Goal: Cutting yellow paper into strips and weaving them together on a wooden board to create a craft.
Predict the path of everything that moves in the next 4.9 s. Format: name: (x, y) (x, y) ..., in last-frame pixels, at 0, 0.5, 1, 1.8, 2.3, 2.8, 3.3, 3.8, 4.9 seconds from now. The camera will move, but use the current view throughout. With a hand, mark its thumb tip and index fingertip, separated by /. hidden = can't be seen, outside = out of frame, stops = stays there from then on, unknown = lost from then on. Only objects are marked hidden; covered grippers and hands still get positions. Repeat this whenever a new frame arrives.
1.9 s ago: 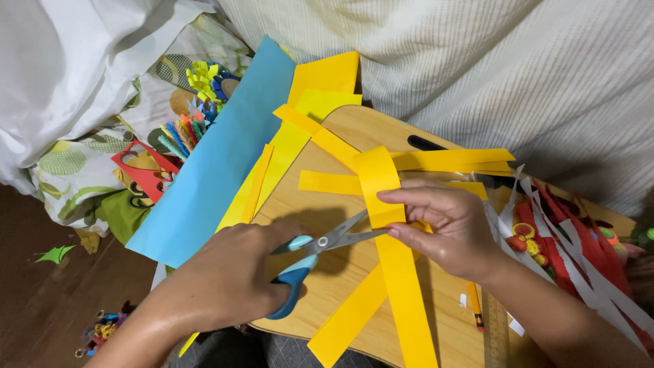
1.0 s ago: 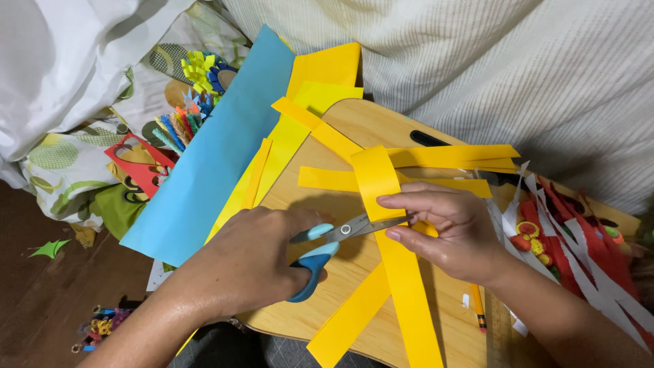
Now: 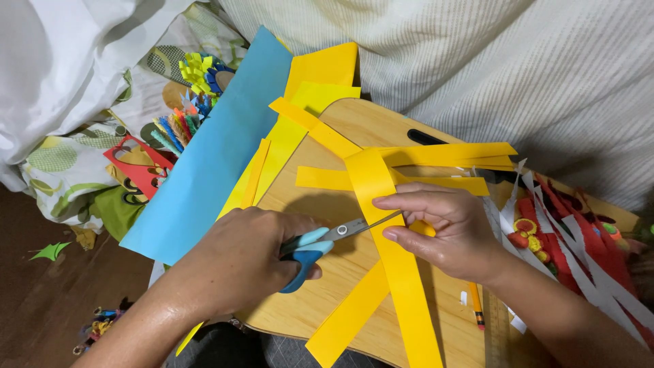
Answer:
blue-handled scissors: (333, 234) (285, 214) (260, 194) (268, 198) (287, 218) (257, 165) (297, 158) (324, 281) (341, 264)
yellow paper strip: (392, 242) (440, 185) (394, 107) (381, 179) stops
yellow paper strip: (358, 306) (358, 306) (358, 306) (358, 306) (334, 311) (340, 242) (367, 269) (354, 213) (358, 207)
left hand: (313, 273)/(334, 235) (276, 256)/(304, 216) (276, 235)/(272, 188) (284, 238)/(280, 193) (308, 264)/(314, 222) (295, 225)/(296, 177) (325, 198)/(314, 161) (319, 331)/(308, 299) (341, 307)/(328, 283)
right hand: (384, 235)/(378, 203) (440, 175)/(455, 145) (419, 77)/(426, 67) (393, 275)/(375, 249) (364, 279)/(365, 278) (394, 213)/(395, 188) (382, 240)/(356, 229) (384, 245)/(374, 209) (385, 248)/(376, 217)

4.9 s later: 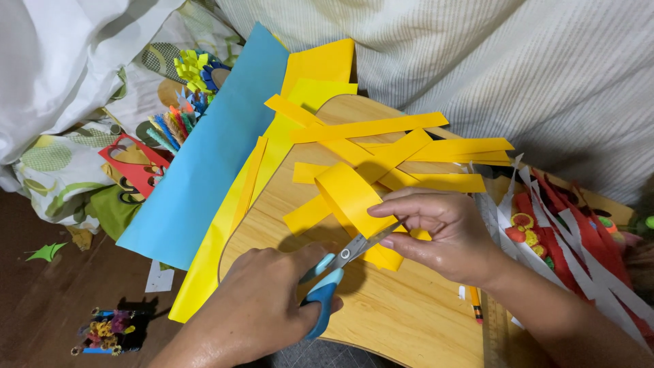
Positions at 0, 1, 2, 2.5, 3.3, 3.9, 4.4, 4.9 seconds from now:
blue-handled scissors: (339, 260) (337, 260) (363, 281) stops
yellow paper strip: (356, 200) (356, 201) (487, 85) (481, 92) (412, 168) (396, 163) (386, 153) (363, 139)
bunch of yellow paper strips: (383, 156) (383, 156) (383, 156) (383, 156) (385, 161) (384, 163) (375, 156) (351, 147)
left hand: (340, 303)/(326, 279) (332, 304)/(320, 280) (405, 233)/(376, 137) (404, 141)/(408, 129) (388, 199)/(385, 127) (374, 189)/(368, 152) (362, 180)/(373, 137) (340, 167)/(349, 117)
right hand: (383, 244)/(374, 212) (382, 245)/(373, 213) (515, 107)/(535, 69) (633, 48)/(632, 50) (474, 175)/(487, 159) (465, 324)/(494, 271) (513, 275)/(523, 243) (519, 242)/(516, 225)

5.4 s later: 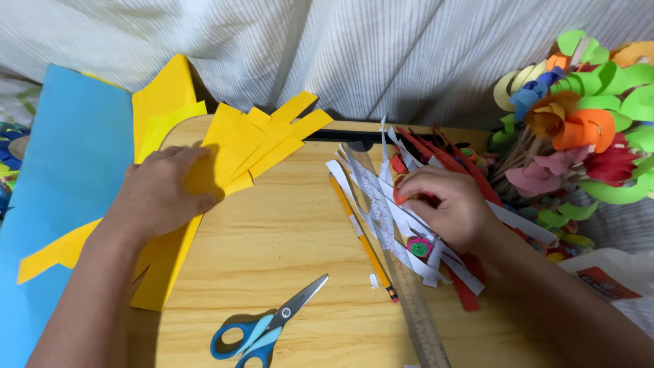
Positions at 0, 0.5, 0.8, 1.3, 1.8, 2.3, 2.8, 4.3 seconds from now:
bunch of yellow paper strips: (204, 179) (219, 173) stops
small orange and yellow paper coil: (402, 194) (413, 187) (425, 185) hidden hidden hidden hidden hidden
bunch of white paper scraps: (388, 217) (388, 217) (388, 217) (388, 217) (381, 207) (383, 200) (390, 208) (398, 214)
left hand: (216, 195)/(208, 147) (223, 195)/(219, 156) (221, 197)/(218, 158) (221, 196)/(219, 159) (230, 188)/(224, 159) (262, 174)/(254, 141) (363, 192)/(393, 177) (378, 205)/(405, 210)
right hand: (403, 199)/(399, 201) (424, 196)/(421, 182) (426, 190)/(428, 177) (420, 231)/(408, 204) (394, 295)/(387, 242) (391, 328)/(384, 261) (392, 335)/(381, 275) (398, 334)/(377, 276)

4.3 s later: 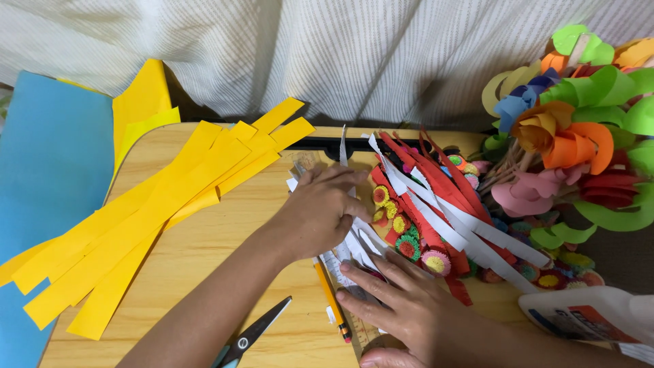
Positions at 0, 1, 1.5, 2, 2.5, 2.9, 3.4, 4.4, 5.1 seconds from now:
yellow paper strip: (143, 225) (171, 201) (185, 189) (186, 194) (175, 215) (182, 260) (194, 273) (239, 254) (229, 250)
bunch of white paper scraps: (353, 237) (343, 221) (369, 187) stops
left hand: (347, 218)/(378, 224) (198, 185)/(202, 162) (181, 219)/(166, 193) (186, 218)/(177, 185) (178, 208)/(180, 206) (213, 222)/(214, 224) (157, 274)/(169, 256) (209, 226)/(216, 219) (200, 232)/(205, 223)
right hand: (362, 361)/(341, 298) (365, 360)/(341, 294) outside/(311, 310) outside/(332, 347) outside (228, 258)/(211, 202) (280, 232)/(282, 231) (294, 236)/(289, 221) (283, 245)/(270, 229)

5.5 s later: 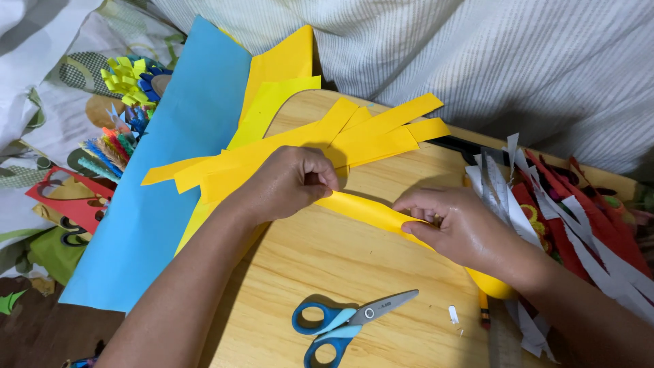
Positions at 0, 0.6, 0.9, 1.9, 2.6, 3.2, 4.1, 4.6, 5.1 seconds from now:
yellow paper strip: (380, 217) (375, 214) (373, 214) (369, 218) stops
left hand: (329, 196)/(336, 191) (320, 184)/(329, 177) (319, 189)/(324, 187) (312, 185)/(323, 191) (312, 188)/(313, 200) stops
right hand: (404, 225)/(391, 211) (400, 223)/(385, 209) (402, 223)/(379, 212) (406, 231)/(382, 217) (414, 234)/(383, 224) (412, 235)/(385, 226) stops

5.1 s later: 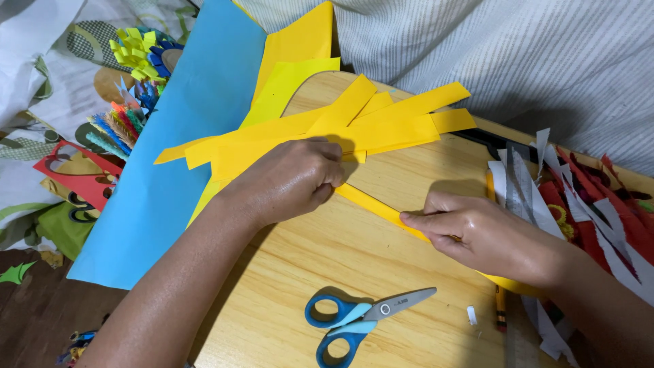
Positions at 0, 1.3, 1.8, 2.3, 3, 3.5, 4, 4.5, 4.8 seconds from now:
yellow paper strip: (385, 212) (386, 212) (385, 212) (385, 213) (396, 217) stops
left hand: (328, 181)/(329, 190) (330, 181)/(326, 190) (331, 175)/(338, 189) (335, 194)/(335, 190) (364, 219)/(365, 208) (350, 223)/(382, 201) (350, 222)/(382, 200) (351, 222)/(383, 199) (348, 221)/(388, 198)
right hand: (427, 234)/(398, 220) (426, 235)/(399, 221) (426, 234)/(399, 220) (426, 234)/(399, 224) (428, 229)/(405, 223) (441, 236)/(420, 228) (441, 240)/(422, 231) (442, 236)/(421, 232) (443, 237)/(412, 230)

